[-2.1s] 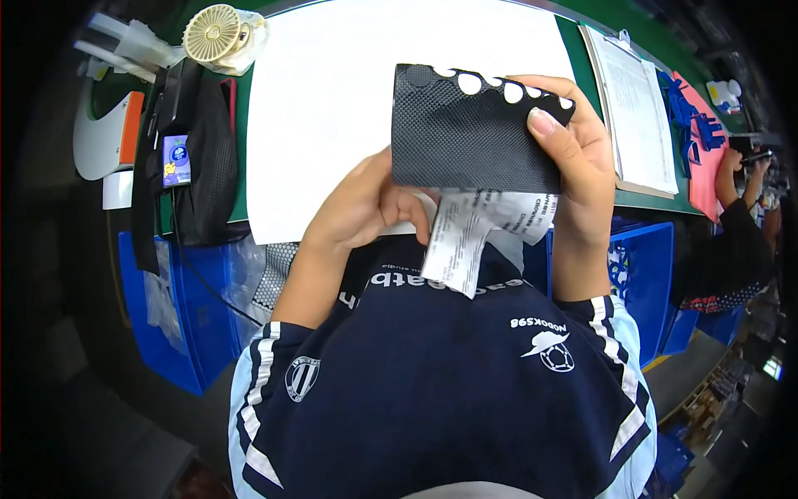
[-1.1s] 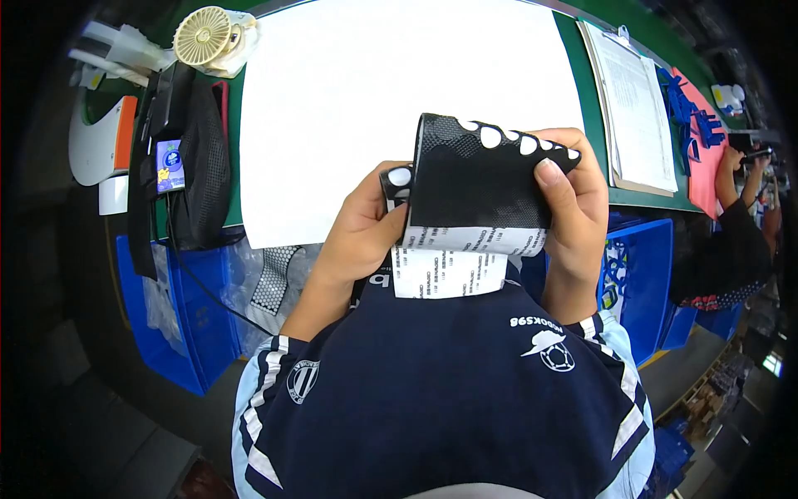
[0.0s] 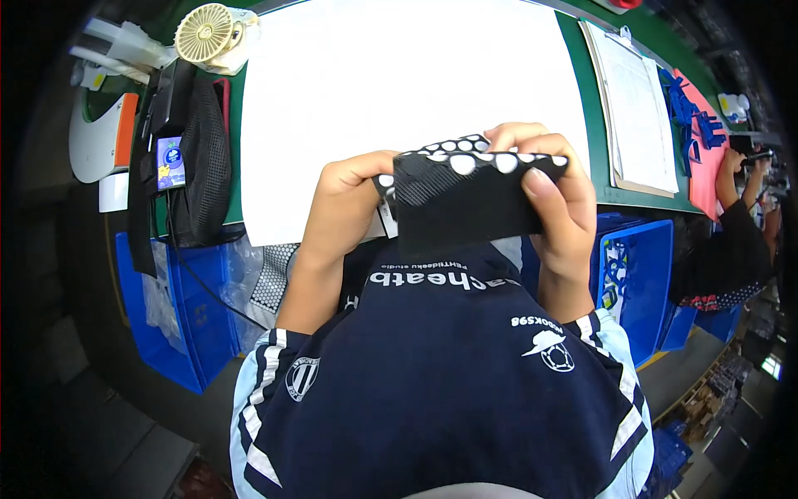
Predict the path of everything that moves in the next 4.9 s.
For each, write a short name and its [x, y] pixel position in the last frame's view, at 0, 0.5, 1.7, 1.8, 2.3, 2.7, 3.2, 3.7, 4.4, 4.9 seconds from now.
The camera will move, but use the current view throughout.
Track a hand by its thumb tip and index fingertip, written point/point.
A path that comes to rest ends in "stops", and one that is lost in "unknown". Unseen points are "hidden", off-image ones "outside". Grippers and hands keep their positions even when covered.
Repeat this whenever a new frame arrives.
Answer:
black adhesive pad sheet with white backing: [468, 200] [455, 191] [429, 134] [432, 138] [458, 137] [451, 163] [452, 174] [452, 182] [458, 182] [455, 168]
left hand: [397, 179]/[421, 167] [372, 174]/[414, 128] [421, 139]/[420, 119] [420, 141]/[411, 118] [437, 176]/[447, 162] [417, 173]/[442, 146] [398, 145]/[439, 145] [416, 183]/[427, 142] [452, 260]/[432, 135] [435, 187]/[424, 174]
right hand: [526, 176]/[515, 159] [497, 167]/[492, 150] [451, 103]/[452, 105] [448, 116]/[441, 118] [486, 120]/[474, 127] [480, 143]/[477, 155] [474, 158]/[467, 159] [476, 171]/[462, 162] [475, 172]/[489, 172] [470, 164]/[477, 122]

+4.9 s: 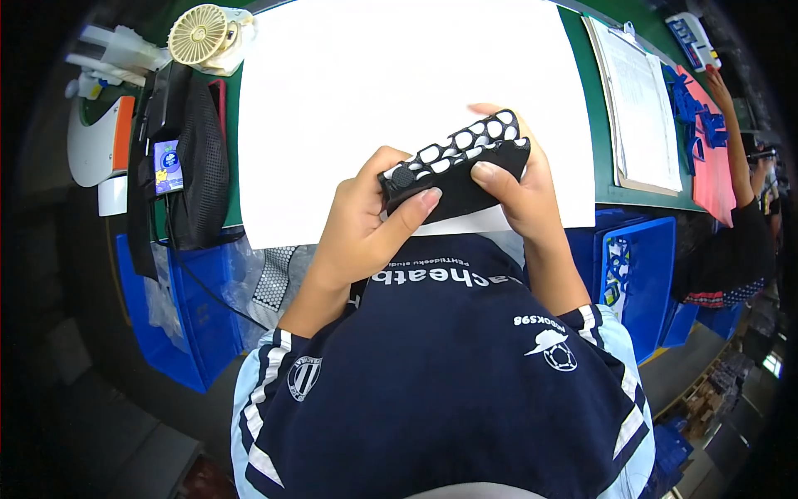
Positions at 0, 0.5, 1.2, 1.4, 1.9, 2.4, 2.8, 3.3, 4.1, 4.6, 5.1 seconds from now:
black adhesive pad sheet with white backing: [455, 172] [451, 164] [429, 147] [427, 146] [429, 146] [429, 145] [429, 145] [430, 145] [430, 146] [430, 146] [436, 156]
left hand: [435, 193]/[424, 178] [442, 167]/[436, 157] [417, 144]/[413, 146] [416, 147]/[411, 139] [418, 151]/[412, 135] [419, 151]/[412, 134] [418, 152]/[413, 130] [419, 152]/[412, 133] [418, 151]/[409, 141] [418, 151]/[411, 144] [422, 161]/[417, 152]
right hand: [471, 169]/[478, 124] [467, 160]/[479, 146] [441, 136]/[447, 132] stops

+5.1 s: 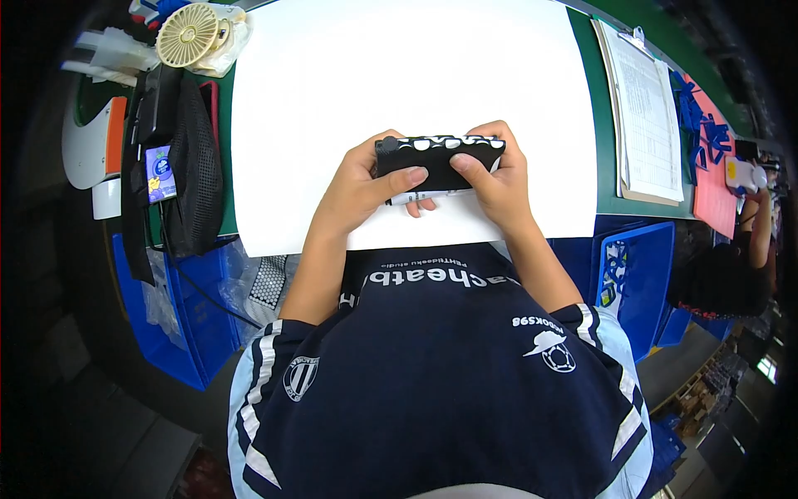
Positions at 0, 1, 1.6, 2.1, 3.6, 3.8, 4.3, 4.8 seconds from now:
black adhesive pad sheet with white backing: [438, 166] [436, 170] [435, 170] [428, 160] [429, 162] [427, 154] [311, 153] [317, 165]
white and blue toy machine with bulb: [156, 9] [156, 9] [156, 9] [156, 9] [156, 9] [156, 9] [156, 9] outside
left hand: [422, 171]/[417, 161] [422, 166]/[418, 166] [423, 162]/[419, 162] [409, 151]/[415, 152] [412, 155]/[416, 156] [409, 147]/[416, 152] [284, 160]/[306, 143] [288, 170]/[301, 159]
right hand: [451, 160]/[465, 141] [449, 152]/[461, 147] [448, 154]/[465, 135] [467, 158]/[485, 130] unknown

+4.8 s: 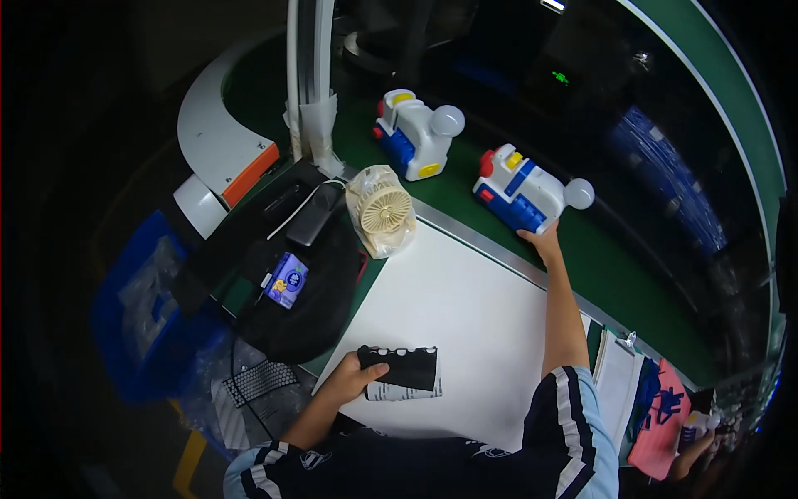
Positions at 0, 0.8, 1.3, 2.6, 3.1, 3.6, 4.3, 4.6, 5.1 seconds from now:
black adhesive pad sheet with white backing: [403, 372] [412, 384] [512, 461] [543, 447] [489, 436] [478, 413] [474, 419] [471, 419] [479, 421]
white and blue toy machine with bulb: [521, 191] [556, 360] [573, 437] [581, 401] [637, 307] [622, 257] [641, 282] stops
white and blue toy machine with bulb: [413, 135] [413, 135] [413, 135] [413, 135] [413, 135] [413, 135] [543, 205] [506, 200] [531, 249]
left hand: [384, 363]/[391, 359] [396, 377]/[405, 367] [493, 458]/[499, 452] [525, 446]/[533, 439] [482, 432]/[485, 424] [474, 404]/[478, 395] [467, 410]/[474, 402] [466, 412]/[472, 405] [469, 419]/[469, 412]
right hand: [518, 230]/[549, 207] [547, 293]/[578, 247] [555, 339]/[597, 296] [549, 309]/[549, 311] [642, 265]/[656, 243] [592, 253]/[630, 264] [560, 200]/[589, 195] [493, 183]/[523, 172] [566, 190]/[570, 194]

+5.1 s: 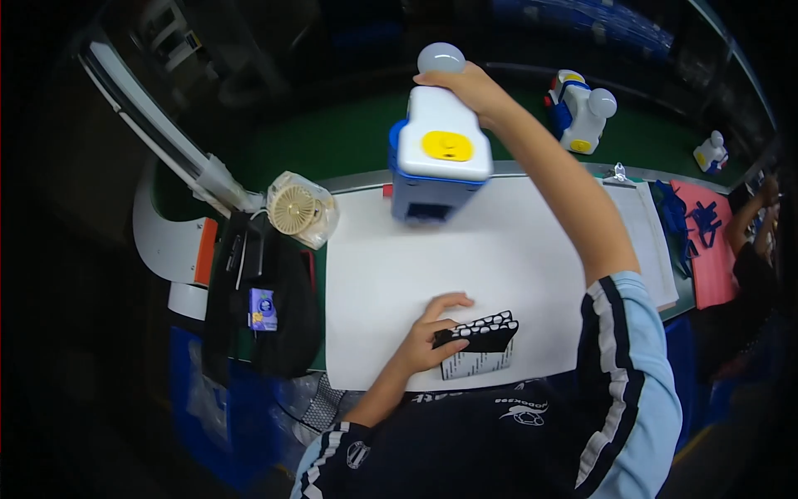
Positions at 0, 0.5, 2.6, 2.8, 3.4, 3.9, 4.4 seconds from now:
black adhesive pad sheet with white backing: [479, 343] [514, 362] [507, 355] [510, 348] stops
white and blue toy machine with bulb: [438, 152] [510, 280] [456, 254] [457, 252] [463, 254] stops
small round black foot pad: hidden hidden [561, 299] [526, 292] stops
left hand: [465, 346]/[464, 338] [499, 363]/[502, 346] [502, 364]/[486, 355] stops
right hand: [416, 81]/[437, 79] [453, 198]/[462, 206] [563, 304]/[566, 298] [534, 288]/[531, 288] [534, 288]/[529, 287] [533, 290]/[530, 288] [532, 294]/[534, 263]

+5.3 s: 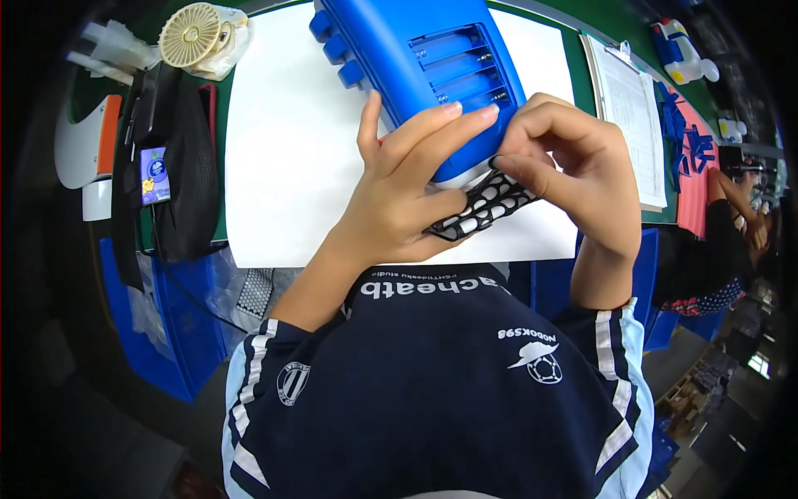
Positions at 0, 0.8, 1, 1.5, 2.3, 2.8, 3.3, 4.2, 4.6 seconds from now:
white and blue toy machine with bulb: [424, 72] [445, 78] [445, 78] [445, 79] [441, 82] [440, 51] [434, 64] hidden hidden
small round black foot pad: hidden hidden hidden hidden hidden [539, 111] [531, 129] hidden hidden
small round black foot pad: [494, 162] [494, 144] [491, 144] [489, 145] [491, 143] [490, 141] [473, 166] hidden hidden
small round black foot pad: hidden hidden hidden hidden hidden [493, 234] outside stops
left hand: [473, 223]/[441, 212] [482, 207]/[454, 202] [483, 207]/[455, 201] [483, 209]/[457, 201] [490, 213]/[452, 203] [484, 200]/[453, 194] [480, 216]/[442, 213] unknown
right hand: [509, 165]/[511, 151] [506, 135]/[499, 131] [503, 133]/[497, 130] [499, 137]/[496, 132] [510, 175]/[522, 154] [514, 224]/[524, 208] outside outside outside

